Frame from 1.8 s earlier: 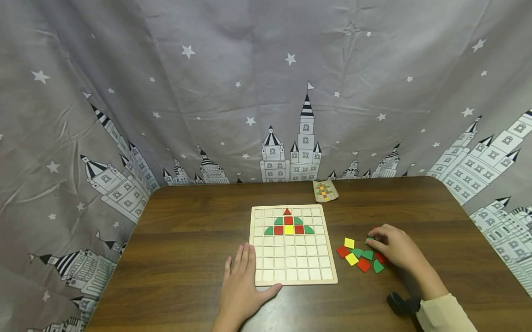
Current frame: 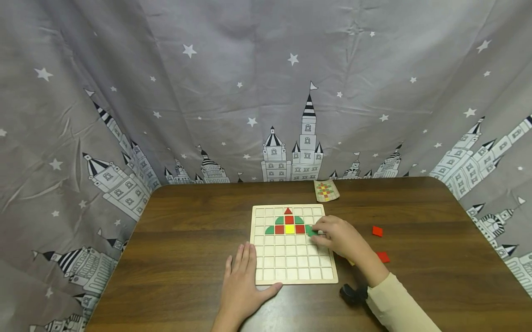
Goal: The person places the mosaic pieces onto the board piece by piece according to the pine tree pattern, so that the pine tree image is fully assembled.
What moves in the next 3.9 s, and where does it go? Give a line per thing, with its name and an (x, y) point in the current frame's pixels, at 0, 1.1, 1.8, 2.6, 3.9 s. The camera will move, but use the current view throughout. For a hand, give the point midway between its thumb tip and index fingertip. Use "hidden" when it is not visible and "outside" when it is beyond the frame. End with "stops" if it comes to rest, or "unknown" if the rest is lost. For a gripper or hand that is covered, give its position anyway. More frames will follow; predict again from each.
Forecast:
green quarter-circle mosaic piece: (313, 233) (278, 242) stops
right hand: (301, 236) (266, 242) (268, 241) (270, 243) (364, 230)

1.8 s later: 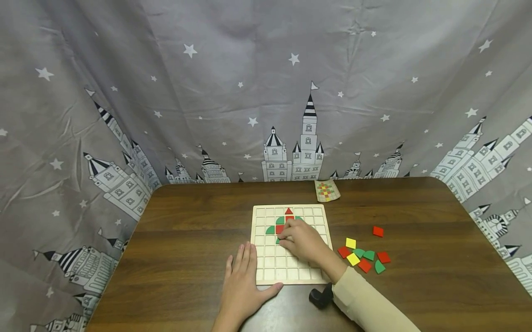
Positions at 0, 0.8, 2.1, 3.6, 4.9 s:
red square mosaic piece: (378, 231) (378, 231) (377, 230) (336, 227) (290, 243)
right hand: (268, 241) (270, 243) (365, 230) (323, 228) (276, 245)

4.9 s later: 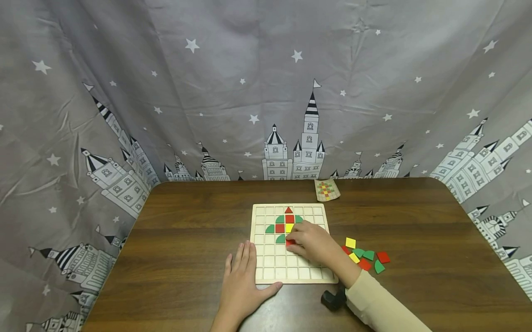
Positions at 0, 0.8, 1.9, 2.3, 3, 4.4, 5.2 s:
green quarter-circle mosaic piece: (379, 267) (379, 267) (379, 267) (379, 267) (379, 267) (376, 255) (376, 251)
right hand: (276, 244) (276, 240) (277, 240) (280, 239) (335, 233) (362, 254) (362, 252)

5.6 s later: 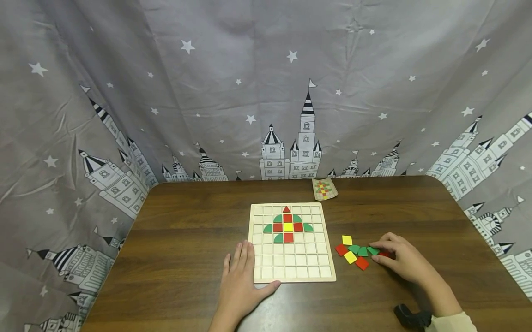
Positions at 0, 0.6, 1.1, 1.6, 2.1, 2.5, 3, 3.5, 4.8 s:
green quarter-circle mosaic piece: (372, 251) (374, 251) (369, 241) (334, 235) (302, 239) (297, 239) stops
right hand: (360, 251) (359, 251) (353, 243) (321, 237) (290, 241) (286, 241) (285, 239) (285, 239) (342, 240)

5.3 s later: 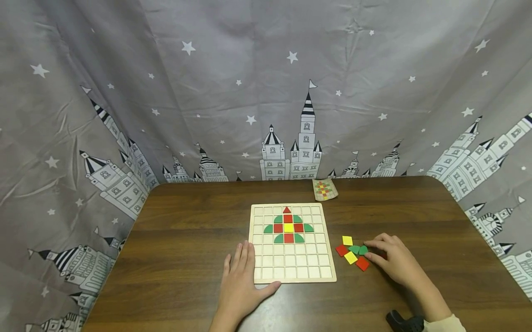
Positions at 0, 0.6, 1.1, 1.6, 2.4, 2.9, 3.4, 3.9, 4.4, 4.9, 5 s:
green quarter-circle mosaic piece: (362, 250) (363, 248) (343, 240) (290, 246) (269, 251) stops
right hand: (354, 248) (353, 250) (331, 241) (280, 247) (258, 250) (256, 250) (257, 250) (257, 250) (275, 247) (333, 252) (341, 256)

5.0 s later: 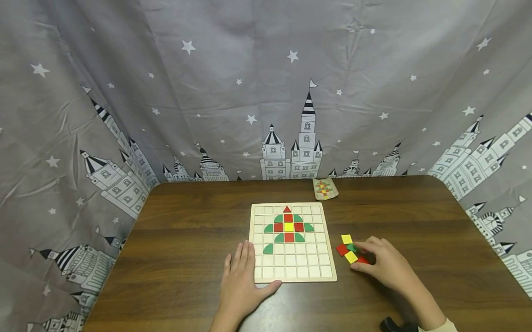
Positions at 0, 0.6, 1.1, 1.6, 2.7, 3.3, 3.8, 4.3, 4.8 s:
red square mosaic piece: (362, 261) (363, 263) (363, 262) (352, 251) (278, 253) (278, 250) stops
right hand: (341, 255) (347, 263) (348, 262) (338, 251) (266, 251) (265, 250) (265, 248) (265, 249) (295, 248)

